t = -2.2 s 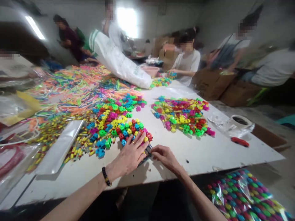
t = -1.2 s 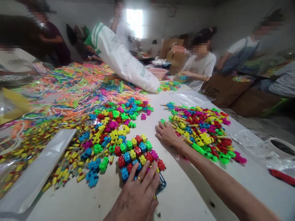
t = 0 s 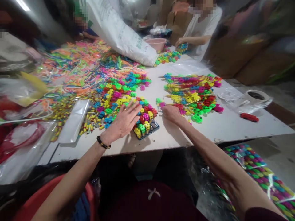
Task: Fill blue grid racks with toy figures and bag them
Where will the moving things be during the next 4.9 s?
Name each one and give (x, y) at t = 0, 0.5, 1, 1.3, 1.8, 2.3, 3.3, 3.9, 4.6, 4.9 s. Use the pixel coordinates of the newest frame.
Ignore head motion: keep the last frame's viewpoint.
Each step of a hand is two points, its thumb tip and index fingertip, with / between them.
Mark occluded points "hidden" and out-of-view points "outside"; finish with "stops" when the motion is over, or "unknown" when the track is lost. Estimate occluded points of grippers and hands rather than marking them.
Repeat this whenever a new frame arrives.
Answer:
blue toy figure: (168, 114) (162, 121) (162, 120) (162, 120) (162, 120) (162, 120) (163, 118) (159, 121) (154, 125) (155, 125)
magenta toy figure: (187, 127) (186, 128) (186, 128) (165, 128) (163, 125) (154, 123) hidden hidden hidden hidden
left hand: (139, 117)/(143, 107) (144, 116)/(149, 106) (140, 111)/(142, 103) (139, 113)/(143, 105) (148, 125)/(153, 118) (148, 125)/(153, 117) (151, 127)/(157, 118) (148, 128)/(155, 119) (151, 127)/(160, 116) (152, 125)/(159, 117)
right hand: (166, 113)/(163, 113) (170, 125)/(171, 127) (190, 124)/(186, 123) (172, 133)/(172, 135) (160, 132)/(166, 136) (151, 129)/(153, 130) (166, 126)/(171, 129) (152, 129)/(151, 127) (152, 129)/(152, 130) (167, 122)/(166, 121)

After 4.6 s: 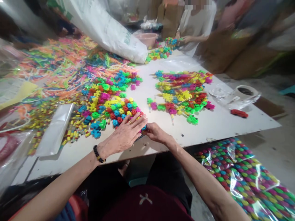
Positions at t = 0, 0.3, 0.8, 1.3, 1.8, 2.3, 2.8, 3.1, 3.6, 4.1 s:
blue grid rack of toy figures: (128, 117) (128, 117) (128, 117) (128, 117) (128, 117) (128, 117) (128, 117) (128, 117) (132, 122) (134, 122)
magenta toy figure: hidden hidden hidden hidden hidden hidden hidden (135, 132) (140, 128) (141, 132)
magenta toy figure: (173, 111) (173, 111) (173, 111) (173, 111) (168, 118) (153, 123) (148, 126) (144, 127) (149, 123) (151, 128)
left hand: (140, 132)/(149, 119) (141, 130)/(149, 120) (141, 129)/(150, 119) (141, 129)/(148, 119) (142, 131)/(148, 119) (141, 130)/(149, 119) (142, 131)/(150, 120) (109, 129)/(111, 111) (125, 146)/(124, 141) (126, 146)/(127, 143)
right hand: (143, 133)/(142, 134) (159, 125)/(158, 123) (141, 133)/(143, 134) (146, 132)/(145, 133) (166, 126)/(173, 129) (148, 129)/(150, 129) (147, 130)/(145, 130) (175, 119)/(175, 115) (170, 124)/(176, 114) (146, 136)/(145, 132)

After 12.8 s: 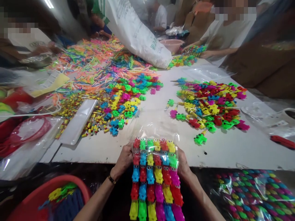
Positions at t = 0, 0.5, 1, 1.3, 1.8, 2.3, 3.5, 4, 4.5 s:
blue grid rack of toy figures: (155, 179) (159, 186) (157, 196) (156, 194) (158, 186) (158, 189) (169, 177) (165, 126) (167, 138)
clear plastic bag: (155, 138) (160, 146) (160, 149) (160, 149) (159, 146) (162, 165) (176, 192) (170, 112) (181, 165)
blue toy figure: (169, 213) outside outside outside outside outside (197, 183) hidden hidden
magenta toy figure: (160, 212) outside outside outside outside outside (180, 169) hidden hidden
magenta toy figure: (178, 214) outside outside outside outside outside (215, 194) hidden hidden
left hand: (142, 149)/(143, 152) (141, 145)/(143, 144) (139, 158)/(140, 163) (136, 172)/(142, 171) (133, 167)/(134, 169) (130, 194)/(132, 199) (142, 143)/(133, 152) (157, 42)/(157, 47) (170, 166)/(173, 174)
right hand: (165, 150)/(162, 150) (172, 144)/(167, 145) (171, 171)/(171, 168) (174, 185)/(179, 195) (184, 181)/(184, 183) (189, 215)/outside (230, 176)/(245, 195) (212, 52)/(218, 62) (230, 143)/(229, 147)

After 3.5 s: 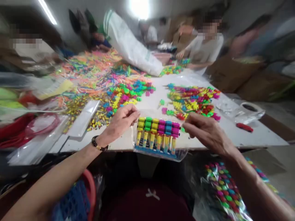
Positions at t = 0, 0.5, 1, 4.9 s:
blue grid rack of toy figures: (157, 136) (154, 109) (156, 114) outside
clear plastic bag: (159, 136) (156, 99) (163, 124) outside
left hand: (140, 112)/(135, 118) (147, 59)/(147, 62) (156, 124)/(158, 129) (195, 184)/(185, 178)
right hand: (186, 124)/(194, 134) (174, 64)/(178, 69) (189, 112)/(190, 115) outside

